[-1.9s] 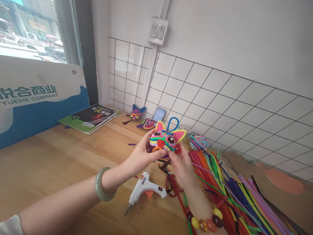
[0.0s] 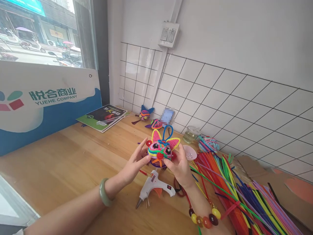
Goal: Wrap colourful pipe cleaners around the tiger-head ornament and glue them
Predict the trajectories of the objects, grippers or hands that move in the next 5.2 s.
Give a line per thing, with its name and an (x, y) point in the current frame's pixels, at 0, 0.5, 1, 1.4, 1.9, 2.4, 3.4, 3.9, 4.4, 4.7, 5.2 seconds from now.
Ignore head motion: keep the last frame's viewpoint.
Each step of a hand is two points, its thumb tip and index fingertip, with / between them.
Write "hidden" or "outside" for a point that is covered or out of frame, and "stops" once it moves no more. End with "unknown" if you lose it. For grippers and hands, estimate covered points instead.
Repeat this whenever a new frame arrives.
colourful tiger-head ornament: (161, 151) (158, 152) (152, 147) (149, 145) (151, 147) (148, 146) (142, 142) stops
long red pipe cleaner: hidden hidden hidden hidden hidden hidden hidden hidden hidden (221, 188) (268, 145)
left hand: (151, 154)/(149, 137) (153, 164)/(146, 137) (145, 151)/(140, 137) (144, 150)/(138, 135) (146, 154)/(136, 134) (146, 152)/(136, 133) (143, 147)/(130, 130) (145, 149)/(132, 131) stops
right hand: (163, 157)/(169, 142) (161, 158)/(167, 143) (167, 156)/(169, 140) (166, 159)/(164, 148) (164, 164)/(153, 151) (162, 163)/(151, 151) (209, 160)/(204, 157) (195, 164)/(197, 160) (196, 164)/(198, 162) (206, 159)/(209, 160) (257, 151)/(258, 145)

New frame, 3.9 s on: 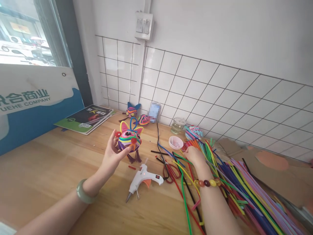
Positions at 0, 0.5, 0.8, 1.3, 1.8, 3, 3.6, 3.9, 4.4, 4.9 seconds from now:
colourful tiger-head ornament: (129, 140) (130, 139) (130, 140) (129, 140) (133, 143) (135, 146) (137, 147) stops
long red pipe cleaner: hidden hidden (205, 170) (235, 125) (143, 153) (142, 156) (140, 155) stops
left hand: (131, 145)/(117, 129) (132, 146)/(118, 129) (131, 147)/(118, 129) (132, 146)/(118, 129) (133, 151)/(122, 131) (130, 147)/(133, 137) (130, 147)/(132, 139) (130, 147)/(132, 139) (131, 148)/(136, 144) (131, 148)/(136, 143)
right hand: (183, 152)/(185, 149) (184, 153)/(185, 150) (192, 146)/(194, 147) (228, 132)/(229, 126) (150, 156)/(147, 157) (147, 157)/(143, 162) (145, 158)/(141, 157) (147, 158)/(139, 156) (149, 160)/(138, 155) (148, 161)/(140, 155)

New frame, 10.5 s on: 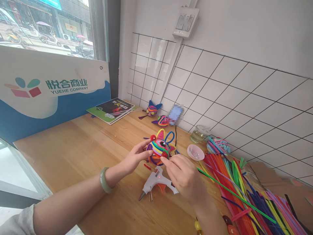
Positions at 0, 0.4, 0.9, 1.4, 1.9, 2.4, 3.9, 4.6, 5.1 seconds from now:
colourful tiger-head ornament: (159, 149) (158, 148) (154, 141) (143, 130) (145, 133) (152, 139) (160, 149) stops
long red pipe cleaner: (160, 157) (166, 155) (188, 164) (216, 176) stops
short red pipe cleaner piece: (147, 167) (147, 167) (147, 167) hidden hidden hidden (158, 157) stops
left hand: (154, 151)/(157, 140) (153, 148)/(156, 139) (147, 139)/(150, 133) (137, 129)/(139, 125) (139, 130)/(143, 128) (146, 136)/(149, 134) (155, 151)/(158, 141) (153, 147)/(155, 139) (155, 148)/(156, 139)
right hand: (169, 165)/(161, 159) (174, 162)/(165, 155) (191, 155)/(187, 154) (139, 168)/(141, 162) (138, 174)/(134, 177) (239, 148)/(236, 151) (163, 159)/(160, 163) (163, 159)/(161, 161) (164, 157)/(162, 159)

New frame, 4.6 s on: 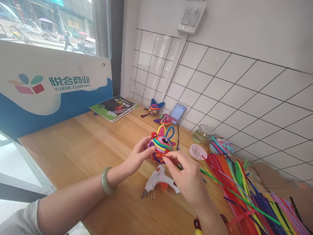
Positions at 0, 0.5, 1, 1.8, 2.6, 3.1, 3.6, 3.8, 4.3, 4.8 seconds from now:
colourful tiger-head ornament: (161, 147) (162, 147) (162, 148) (158, 145) (160, 146) (160, 146) (142, 131) (141, 131) (144, 128) (148, 133)
white hot glue gun: (159, 178) (159, 178) (159, 178) (159, 178) (159, 178) (159, 178) (159, 178) (159, 177) (193, 150) (183, 150)
short red pipe cleaner piece: (160, 154) (161, 154) (164, 155) hidden (161, 152) (165, 152) (171, 161) stops
left hand: (157, 146)/(158, 138) (158, 147)/(159, 138) (158, 148)/(159, 140) (154, 142)/(154, 138) (157, 145)/(157, 138) (153, 142)/(155, 137) (135, 128)/(143, 128) (133, 125)/(143, 126) (148, 133)/(145, 123) (156, 143)/(149, 125)
right hand: (166, 158)/(164, 160) (167, 156)/(165, 158) (166, 155)/(167, 159) (189, 149)/(186, 153) (164, 156)/(165, 156) (172, 154)/(171, 159) (175, 164)/(173, 162) (164, 180)/(168, 182) (194, 156)/(189, 163) (177, 157)/(172, 155)

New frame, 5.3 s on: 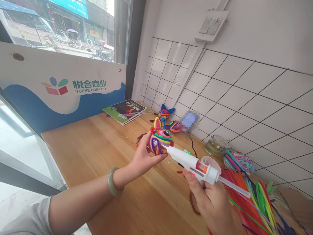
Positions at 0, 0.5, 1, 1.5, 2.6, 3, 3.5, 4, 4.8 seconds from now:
right hand: (187, 171)/(181, 172) (186, 169)/(181, 170) (186, 169)/(183, 172) (186, 169)/(189, 182) (185, 170)/(180, 169) (186, 170)/(181, 167) (187, 170)/(183, 173) stops

